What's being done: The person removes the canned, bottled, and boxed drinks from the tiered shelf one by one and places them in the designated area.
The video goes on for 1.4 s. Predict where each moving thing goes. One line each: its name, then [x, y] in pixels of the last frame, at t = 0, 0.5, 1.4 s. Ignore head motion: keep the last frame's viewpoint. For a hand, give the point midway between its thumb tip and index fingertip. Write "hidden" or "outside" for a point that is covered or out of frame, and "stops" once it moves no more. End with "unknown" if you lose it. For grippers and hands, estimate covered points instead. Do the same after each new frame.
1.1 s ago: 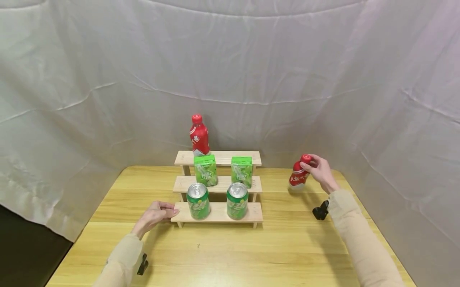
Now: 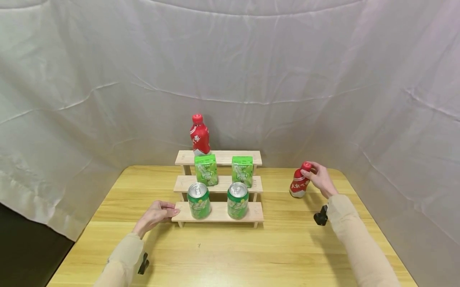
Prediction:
right hand: [304, 167] [294, 151] [248, 131]

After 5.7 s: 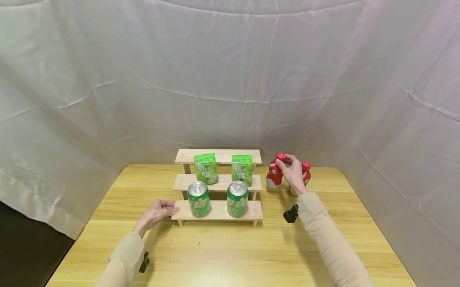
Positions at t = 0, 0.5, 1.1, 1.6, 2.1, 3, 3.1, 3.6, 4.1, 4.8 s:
green drink carton: [242, 170] [242, 170] [242, 170] [242, 170] [242, 170] [244, 171] [245, 171] [258, 174] [283, 179] [304, 192]
right hand: [281, 158] [281, 164] [281, 163] [273, 156] [250, 157] [248, 161] [249, 161] [265, 165] [291, 171] [311, 185]

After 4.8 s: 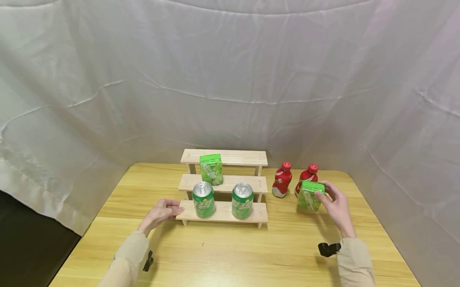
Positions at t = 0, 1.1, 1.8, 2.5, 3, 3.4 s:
right hand: [318, 188] [322, 187] [325, 184] [301, 162] [265, 151] [240, 147]

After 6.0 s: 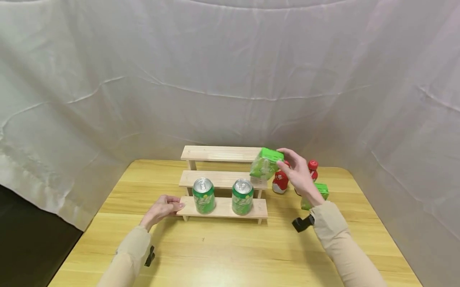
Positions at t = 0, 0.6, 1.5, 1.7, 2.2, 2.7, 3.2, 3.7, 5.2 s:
green drink carton: [266, 164] [286, 181] [282, 192] stops
green Sprite can: [242, 197] [242, 197] [242, 197] [242, 197] [242, 197] [242, 197] [242, 197] [242, 197] [256, 199]
right hand: [277, 156] [296, 172] [289, 183] [291, 184] [292, 183] [289, 173] [258, 180] [245, 187] [256, 192]

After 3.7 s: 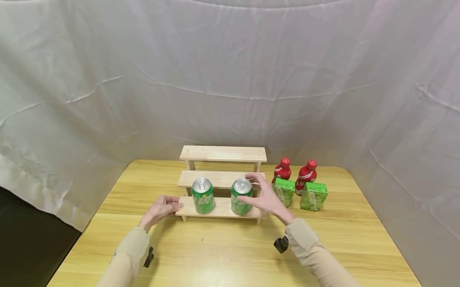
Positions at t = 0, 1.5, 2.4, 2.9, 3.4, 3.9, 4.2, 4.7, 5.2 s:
green Sprite can: [242, 197] [256, 199] [306, 206] [317, 211] [317, 214] stops
right hand: [244, 187] [255, 192] [308, 200] [319, 204] [319, 207] [320, 206] [320, 206] [315, 196] [284, 189]

